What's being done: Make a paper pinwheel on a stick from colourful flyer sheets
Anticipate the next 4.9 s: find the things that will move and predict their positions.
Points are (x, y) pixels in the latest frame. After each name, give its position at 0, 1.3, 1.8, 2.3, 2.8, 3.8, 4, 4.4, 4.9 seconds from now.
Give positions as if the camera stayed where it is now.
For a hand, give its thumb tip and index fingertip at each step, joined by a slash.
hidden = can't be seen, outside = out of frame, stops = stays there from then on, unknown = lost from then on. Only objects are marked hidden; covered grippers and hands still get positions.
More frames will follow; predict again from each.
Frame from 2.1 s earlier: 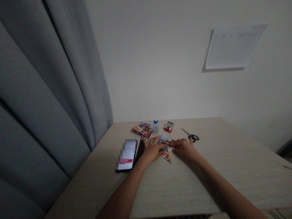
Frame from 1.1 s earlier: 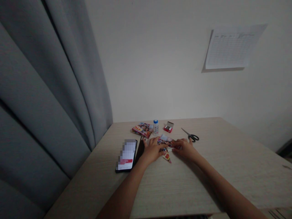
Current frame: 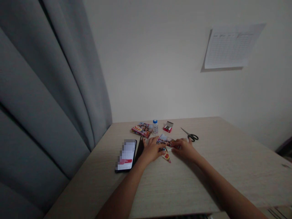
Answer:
left hand: (165, 153)/(167, 146) (163, 153)/(165, 138) (160, 150)/(164, 136) (162, 147)/(164, 136) (166, 147)/(166, 139) (167, 153)/(169, 145) stops
right hand: (174, 150)/(171, 148) (179, 147)/(175, 145) (181, 153)/(176, 149) (178, 152)/(175, 150) (175, 148)/(173, 148) stops

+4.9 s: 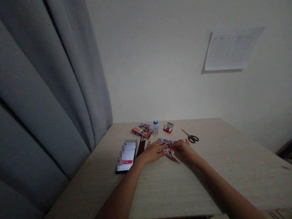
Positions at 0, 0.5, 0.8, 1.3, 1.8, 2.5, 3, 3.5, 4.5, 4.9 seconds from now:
left hand: (167, 153)/(169, 148) (168, 153)/(169, 148) (168, 153)/(169, 147) (165, 147)/(164, 144) (166, 149)/(167, 144) (167, 153)/(167, 145) (169, 153)/(169, 148) stops

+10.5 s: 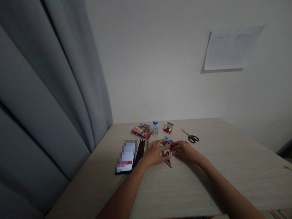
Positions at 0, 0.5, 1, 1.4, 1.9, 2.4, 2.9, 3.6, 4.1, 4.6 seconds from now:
left hand: (170, 159)/(171, 149) (170, 158)/(169, 149) (171, 157)/(169, 150) (170, 159)/(170, 149) (170, 159)/(171, 150) (170, 158)/(170, 150) (168, 158)/(169, 148) (164, 156)/(166, 142) (161, 150)/(165, 138) (166, 149)/(165, 139)
right hand: (173, 154)/(170, 153) (173, 154)/(170, 152) (173, 154)/(170, 152) (172, 154)/(170, 152) (172, 154)/(170, 152) (173, 154)/(170, 153) (173, 151)/(170, 149) (175, 147)/(173, 148) (175, 151)/(171, 147) (177, 150)/(171, 146)

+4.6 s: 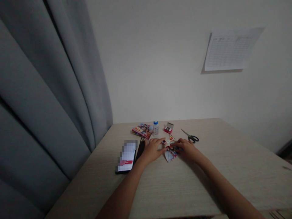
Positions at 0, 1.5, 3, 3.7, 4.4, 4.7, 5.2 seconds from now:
colourful folded paper pinwheel: (170, 150) (168, 150) (167, 152) (167, 153) (166, 155) (167, 156) (167, 157)
left hand: (166, 149)/(165, 139) (157, 139)/(155, 133) (157, 137)/(153, 127) stops
right hand: (177, 150)/(171, 146) (171, 151)/(168, 147) (170, 153)/(166, 151) (170, 154)/(165, 153) (171, 153)/(166, 153) (172, 154)/(167, 153) (172, 151)/(168, 152)

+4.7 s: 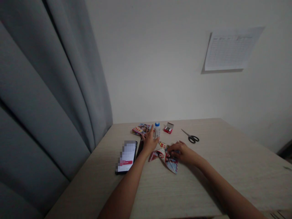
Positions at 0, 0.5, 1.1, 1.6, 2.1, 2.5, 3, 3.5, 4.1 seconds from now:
small glue bottle with blue cap: (157, 131) (158, 132) (165, 134) (169, 137) (169, 138) (170, 138) (179, 134) (180, 136) (178, 138)
left hand: (157, 138)/(153, 126) (158, 138)/(152, 126) (165, 141)/(158, 125) (169, 144)/(161, 127) (169, 144)/(161, 127) (170, 143)/(162, 128) (163, 147)/(162, 144) (165, 154)/(165, 150) (166, 153)/(164, 145)
right hand: (172, 154)/(167, 154) (172, 151)/(168, 152) (176, 145)/(168, 139) (179, 147)/(167, 140) (178, 148)/(166, 139) (179, 148)/(169, 136) (184, 142)/(178, 129) (181, 141)/(179, 129) (175, 139)/(177, 143)

